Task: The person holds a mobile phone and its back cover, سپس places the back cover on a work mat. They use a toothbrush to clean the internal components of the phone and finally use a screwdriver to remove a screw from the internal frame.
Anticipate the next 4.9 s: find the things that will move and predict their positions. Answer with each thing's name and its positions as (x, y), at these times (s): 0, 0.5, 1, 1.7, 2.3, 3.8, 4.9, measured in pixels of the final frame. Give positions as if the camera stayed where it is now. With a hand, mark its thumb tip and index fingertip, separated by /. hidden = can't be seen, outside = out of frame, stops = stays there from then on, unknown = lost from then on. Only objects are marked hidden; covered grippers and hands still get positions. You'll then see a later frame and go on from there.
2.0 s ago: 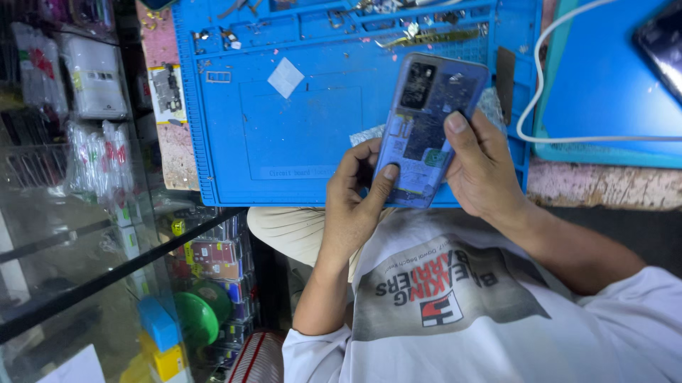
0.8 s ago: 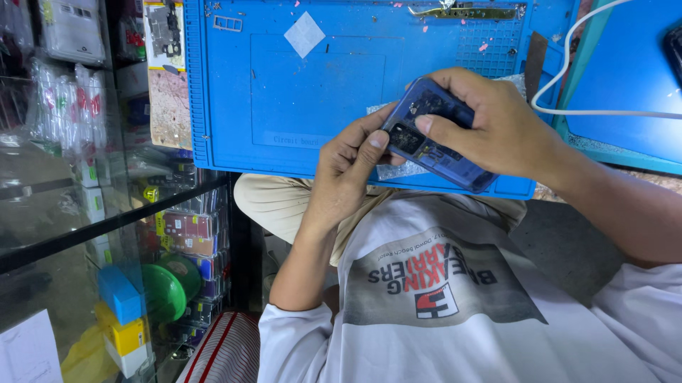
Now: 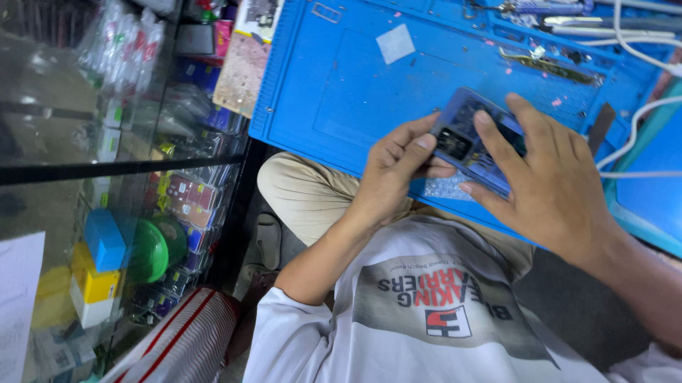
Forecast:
blue phone with translucent back: (485, 144) (490, 138) (535, 86) (521, 118) (518, 105) (514, 109) (527, 123)
small SIM tray: (326, 13) (326, 13) (326, 13) (362, 10) (470, 69) (461, 81) hidden
left hand: (427, 137)/(443, 117) (416, 136)/(437, 117) (293, 41)/(291, 29) (354, 9)/(352, 2) (456, 68)/(457, 69) (452, 84)/(450, 82) (488, 98)/(498, 32)
right hand: (466, 189)/(475, 114) (496, 177)/(498, 113) (550, 77)/(498, 90) (531, 109)/(516, 88) (523, 100)/(510, 67) (515, 108)/(519, 79) (534, 117)/(514, 83)

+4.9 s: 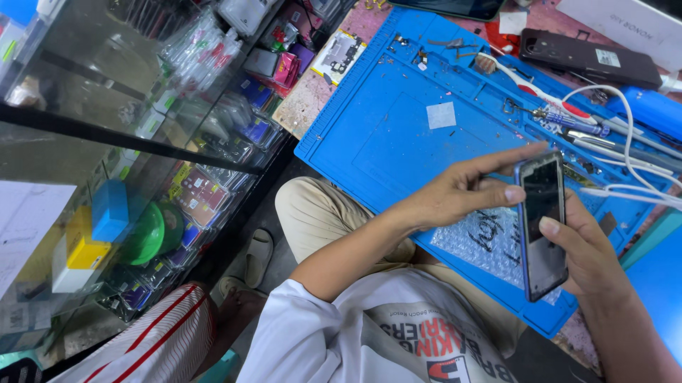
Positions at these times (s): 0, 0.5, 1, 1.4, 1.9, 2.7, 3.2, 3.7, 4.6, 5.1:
blue phone with translucent back: (542, 226) (556, 234) (558, 233) (554, 238) (550, 216) (526, 208) (568, 196) (582, 210) (624, 248) (544, 229)
bubble wrap pouch: (492, 243) (492, 243) (492, 243) (492, 243) (492, 243) (492, 243) (492, 243) (492, 243) (513, 204) (453, 162)
left hand: (518, 195)/(536, 147) (547, 205)/(566, 163) (548, 204)/(560, 161) (546, 206)/(560, 166) (468, 199)/(467, 158) (399, 124)/(399, 120) (443, 172)/(444, 164) (585, 202)/(595, 190) (505, 245)/(563, 175) (462, 207)/(503, 137)
right hand: (548, 223)/(536, 190) (570, 226)/(540, 196) (575, 224)/(538, 197) (568, 229)/(539, 206) (557, 215)/(542, 198) (582, 200)/(536, 183) (597, 196)/(571, 172) (601, 191)/(591, 166) (590, 156)/(585, 150) (546, 229)/(530, 205)

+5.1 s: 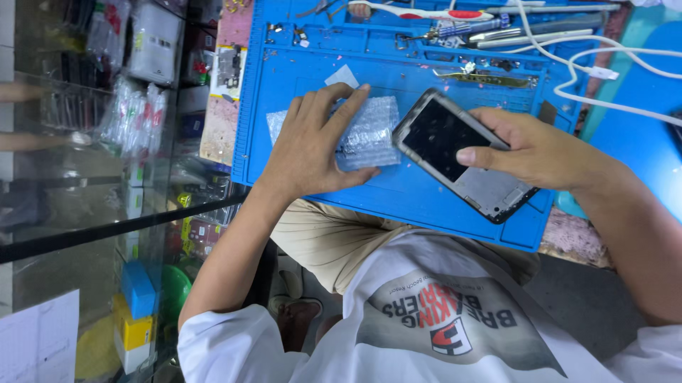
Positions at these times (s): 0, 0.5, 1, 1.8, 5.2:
blue phone with translucent back: (467, 156) (484, 192) (480, 190) (499, 121) hidden
bubble wrap pouch: (341, 133) (397, 171) (395, 175) (416, 142) hidden
left hand: (373, 171)/(367, 89) (422, 220)/(447, 132) (444, 222)/(475, 133) (467, 174)/(474, 64) unknown
right hand: (464, 157)/(449, 135) (470, 194)/(463, 156) (464, 181)/(442, 104) (610, 58)/(477, 75) (450, 164)/(435, 148)

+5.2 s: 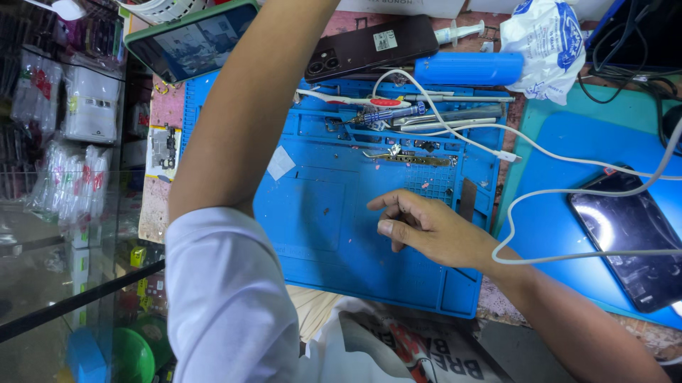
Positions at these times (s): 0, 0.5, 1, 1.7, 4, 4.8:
dark maroon phone: (371, 47) (390, 42) (299, 180) (195, 340) (287, 329) (288, 328)
white and red toothbrush: (357, 100) (357, 100) (357, 100) hidden hidden (207, 262)
gold curved tweezers: (410, 159) (410, 159) (410, 159) (393, 153) hidden hidden
right hand: (384, 227)/(372, 209) (386, 227)/(374, 212) (405, 207)/(402, 197) (402, 154)/(410, 144) unknown

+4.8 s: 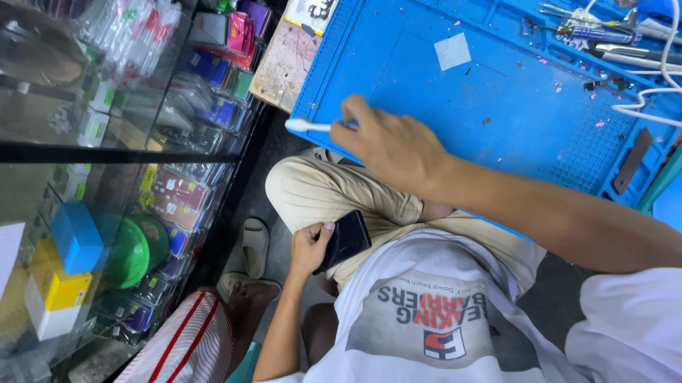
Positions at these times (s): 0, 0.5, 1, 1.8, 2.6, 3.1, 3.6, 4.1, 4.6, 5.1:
white and red toothbrush: (346, 129) (392, 69) (433, 81) (493, 109) outside outside (576, 166) (622, 41) (502, 143) (511, 57)
right hand: (363, 136)/(353, 128) (397, 73)/(402, 63) (431, 100)/(430, 91) (488, 126)/(485, 118) (657, 153)/(669, 151) (658, 183)/(659, 174) (573, 184)/(562, 169) (573, 89)/(587, 80) (496, 158)/(492, 149) (473, 94)/(486, 90)

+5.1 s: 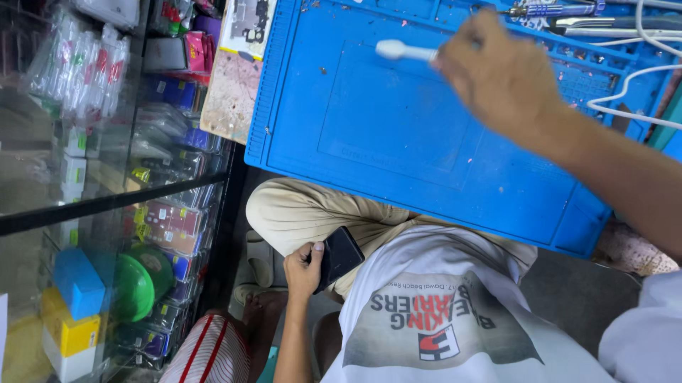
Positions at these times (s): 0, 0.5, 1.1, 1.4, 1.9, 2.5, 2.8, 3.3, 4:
white and red toothbrush: (445, 56) (440, 25) (636, 76) (497, 30) (477, 10) (424, 13) (535, 58) (402, 6) outside
right hand: (427, 90)/(440, 83) (444, 37)/(456, 31) (633, 86)/(636, 71) (495, 40)/(497, 30) (480, 20)/(477, 8) (428, 20)/(427, 15) (534, 62)/(537, 46) (403, 15)/(410, 10) (403, 10)/outside

